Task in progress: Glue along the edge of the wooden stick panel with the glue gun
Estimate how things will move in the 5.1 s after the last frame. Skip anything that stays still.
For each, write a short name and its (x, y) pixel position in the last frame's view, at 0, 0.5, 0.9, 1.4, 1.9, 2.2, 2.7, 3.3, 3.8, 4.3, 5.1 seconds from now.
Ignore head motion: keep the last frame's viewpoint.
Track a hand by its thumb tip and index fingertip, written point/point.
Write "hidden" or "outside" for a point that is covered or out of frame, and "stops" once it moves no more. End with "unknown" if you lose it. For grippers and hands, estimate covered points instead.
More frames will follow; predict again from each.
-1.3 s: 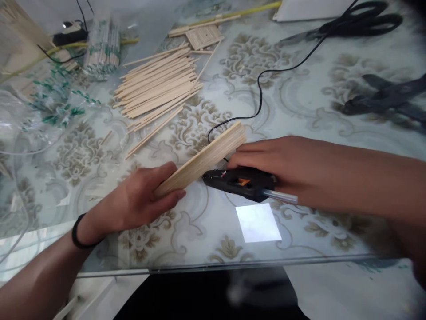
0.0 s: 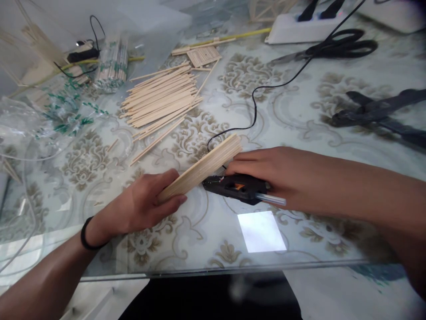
right hand: (250, 188)/(234, 187) (251, 189)/(235, 188) (248, 188)/(233, 187) (248, 187)/(230, 186) (249, 188)/(228, 186) (251, 188)/(228, 185) (251, 190)/(233, 187) (252, 189)/(232, 187) (259, 192)/(235, 187) (264, 191)/(234, 186) (264, 190)/(239, 186)

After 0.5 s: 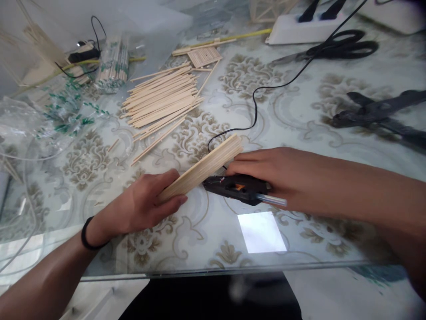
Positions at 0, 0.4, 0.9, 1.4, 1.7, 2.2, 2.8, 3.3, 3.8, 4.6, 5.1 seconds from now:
black hot glue gun: (237, 187) (237, 187) (238, 187) (237, 188) (238, 187) (238, 187) (239, 187) (242, 186) (242, 186) (245, 186) (246, 186)
right hand: (251, 190)/(235, 188) (249, 189)/(233, 188) (249, 187)/(230, 186) (250, 188)/(229, 186) (251, 188)/(229, 185) (252, 190)/(233, 187) (252, 189)/(233, 187) (259, 192)/(236, 187) (265, 192)/(234, 187) (265, 191)/(240, 186) (254, 194)/(236, 183)

